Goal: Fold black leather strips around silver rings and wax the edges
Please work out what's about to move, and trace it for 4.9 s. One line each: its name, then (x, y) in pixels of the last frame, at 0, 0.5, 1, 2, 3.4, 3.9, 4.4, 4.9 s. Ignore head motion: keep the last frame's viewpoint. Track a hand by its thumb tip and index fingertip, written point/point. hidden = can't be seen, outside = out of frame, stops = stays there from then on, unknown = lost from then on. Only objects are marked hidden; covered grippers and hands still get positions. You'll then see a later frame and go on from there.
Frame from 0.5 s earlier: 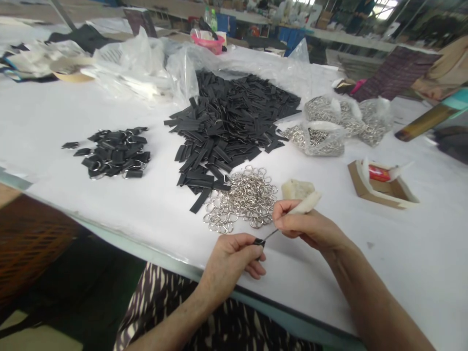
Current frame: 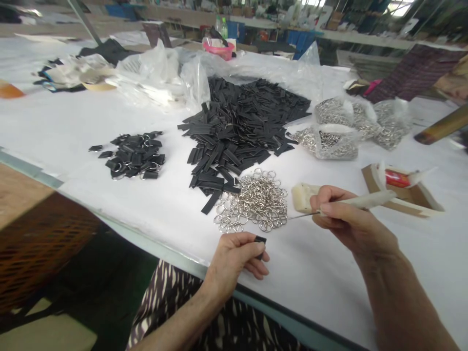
white-handled awl: (355, 203) (337, 212) (321, 214) (268, 242) (301, 226) (298, 229) (265, 256) (274, 263)
folded black leather strip with ring: (260, 242) (258, 241) (136, 176) hidden hidden hidden hidden hidden
black leather strip: (211, 202) (211, 202) (211, 202) (209, 197) (260, 223) (260, 221) (246, 218) (248, 228)
silver ring: hidden hidden hidden hidden (266, 224) (260, 225) (246, 219) (248, 227)
left hand: (265, 244)/(267, 256) (263, 242)/(266, 253) (144, 175)/(137, 171) (216, 200)/(216, 199) (253, 225)/(260, 224) (261, 227)/(259, 223) (252, 227)/(249, 213) (253, 224)/(246, 223)
right hand: (321, 206)/(325, 210) (300, 210)/(305, 218) (290, 209)/(290, 203) (267, 227)/(262, 234) (275, 217)/(284, 219) (276, 216)/(283, 222) (255, 240)/(248, 246) (258, 242)/(250, 240)

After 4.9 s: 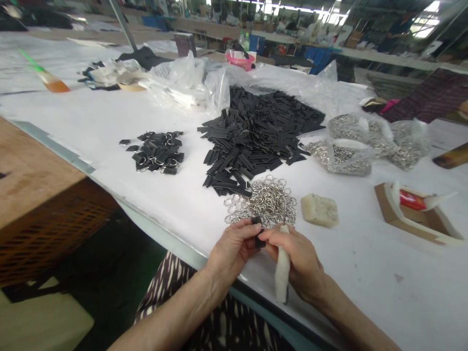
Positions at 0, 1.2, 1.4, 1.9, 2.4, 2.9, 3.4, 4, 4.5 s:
white-handled awl: (282, 265) (294, 239) (291, 241) (295, 243) (299, 239) (297, 240) (293, 242) (297, 240) (392, 217)
black leather strip: (258, 229) (266, 227) (266, 227) (268, 231) (270, 230) (267, 230) (266, 231) (267, 233) (263, 231)
silver ring: (259, 228) (268, 235) hidden hidden hidden hidden hidden hidden (264, 241)
left hand: (263, 226)/(256, 225) (269, 232)/(267, 232) (270, 232)/(272, 233) (270, 234)/(277, 234) (277, 237)/(281, 236) (273, 235)/(278, 237) (273, 236)/(277, 239) (273, 235)/(276, 241) (272, 232)/(272, 239)
right hand: (268, 244)/(260, 241) (274, 233)/(283, 231) (273, 232)/(278, 225) (275, 233)/(282, 229) (278, 232)/(286, 228) (277, 231)/(284, 229) (275, 231)/(280, 229) (278, 228)/(285, 228) (355, 195)/(351, 208)

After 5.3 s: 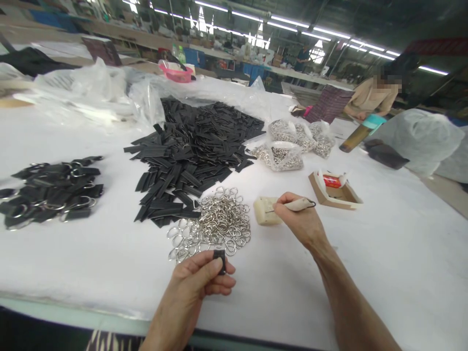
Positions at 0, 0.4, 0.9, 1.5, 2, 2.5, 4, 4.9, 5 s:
white-handled awl: (295, 206) (297, 207) (293, 225) (280, 229) (268, 226) (296, 215) (276, 226) (273, 233) (272, 233)
black leather strip: (219, 258) (220, 258) (222, 260) (227, 263) (231, 268) (233, 280) hidden hidden hidden
left hand: (229, 259)/(229, 266) (227, 258)/(230, 266) (228, 263)/(234, 269) (232, 269)/(238, 273) (235, 273)/(239, 286) (232, 285)/(236, 301) (57, 207)/(43, 202) (179, 237)/(184, 231) (176, 237)/(184, 232)
right hand: (278, 207)/(279, 213) (277, 207)/(279, 214) (261, 232)/(267, 239) (250, 241)/(255, 249) (242, 240)/(252, 248) (266, 222)/(278, 235) (251, 222)/(252, 220) (246, 228)/(247, 223) (246, 229)/(246, 225)

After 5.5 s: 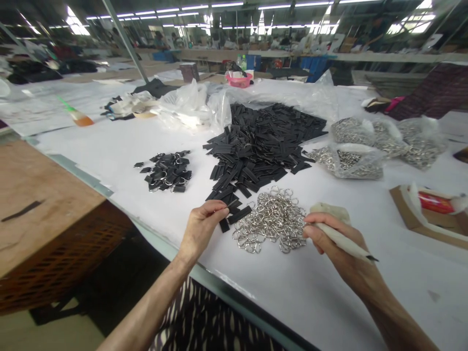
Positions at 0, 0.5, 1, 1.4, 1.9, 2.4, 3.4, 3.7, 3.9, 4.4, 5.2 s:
white-handled awl: (340, 241) (305, 267) (265, 284) (262, 281) (272, 273) (285, 277) (285, 283) (284, 286) (289, 279) (286, 289) (274, 291)
black leather strip: (227, 209) (244, 235) (240, 239) (241, 242) (237, 245) (258, 256) (266, 245) (267, 247) (262, 254) (256, 251) (252, 248)
silver ring: hidden hidden hidden hidden hidden (267, 246) (264, 248) (263, 249) (263, 249) (256, 244) (253, 246)
left hand: (228, 210)/(227, 212) (250, 237)/(247, 228) (242, 239)/(247, 232) (241, 242)/(244, 232) (242, 243)/(243, 239) (257, 259)/(260, 273) (251, 262)/(264, 236) (254, 260)/(266, 236) (259, 255)/(267, 237) (259, 249)/(257, 242) (253, 243)/(248, 241)
right hand: (307, 227)/(305, 223) (285, 247)/(283, 250) (257, 261)/(251, 260) (254, 260)/(253, 261) (270, 252)/(264, 257) (277, 253)/(272, 255) (278, 254)/(274, 265) (275, 257)/(270, 265) (277, 253)/(275, 260) (273, 259)/(267, 268) (265, 267)/(259, 276)

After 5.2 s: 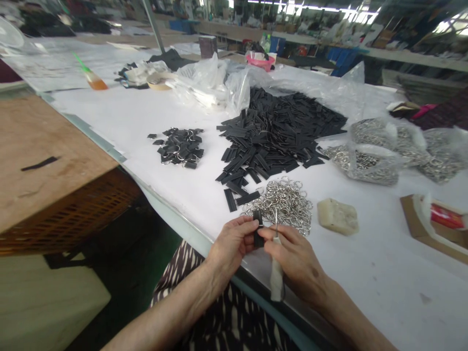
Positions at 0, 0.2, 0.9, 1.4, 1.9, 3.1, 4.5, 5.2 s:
white-handled awl: (276, 267) (279, 270) (302, 249) (300, 247) (302, 247) (301, 248) (312, 245) (428, 224)
black leather strip: (258, 228) (261, 230) (269, 225) (271, 228) (274, 232) (271, 234) (269, 233) (273, 229)
silver ring: (260, 226) (263, 229) (270, 233) hidden hidden hidden hidden (276, 240)
left hand: (259, 224)/(254, 221) (263, 227)/(256, 223) (277, 235)/(274, 230) (275, 234)/(274, 238) (275, 237)/(280, 243) (280, 241)/(283, 242) (277, 236)/(277, 243) (284, 230)/(281, 239)
right hand: (269, 246)/(263, 252) (273, 245)/(265, 254) (282, 232)/(287, 231) (279, 234)/(287, 234) (282, 233)/(287, 232) (281, 233)/(287, 233) (286, 231)/(297, 231) (378, 202)/(379, 218)

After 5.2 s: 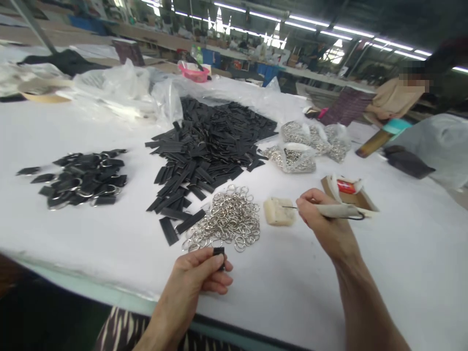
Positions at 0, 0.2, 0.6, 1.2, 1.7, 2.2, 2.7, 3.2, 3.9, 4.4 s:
white-handled awl: (331, 210) (319, 206) (307, 204) (327, 209) (295, 229) (288, 229) (282, 226) (300, 218) (298, 219) (302, 218)
black leather strip: (219, 255) (228, 252) (233, 250) (229, 252) (231, 256) (236, 260) (241, 269) (231, 271) (154, 246) outside
silver ring: (222, 268) (231, 265) (236, 263) (232, 265) (234, 268) hidden hidden hidden hidden (14, 204)
left hand: (229, 254)/(229, 264) (237, 252)/(236, 264) (240, 251)/(239, 261) (239, 253)/(240, 261) (241, 261)/(246, 266) (245, 265)/(249, 273) (248, 276)/(249, 290) (241, 273)/(240, 287) (169, 241)/(170, 240) (150, 213)/(148, 209)
right hand: (299, 199)/(303, 213) (295, 204)/(302, 215) (290, 205)/(295, 214) (291, 207)/(298, 217) (260, 235)/(268, 247) (257, 240)/(264, 247) (261, 236)/(271, 243) (273, 224)/(281, 232) (270, 220)/(272, 212) (277, 206)/(277, 204)

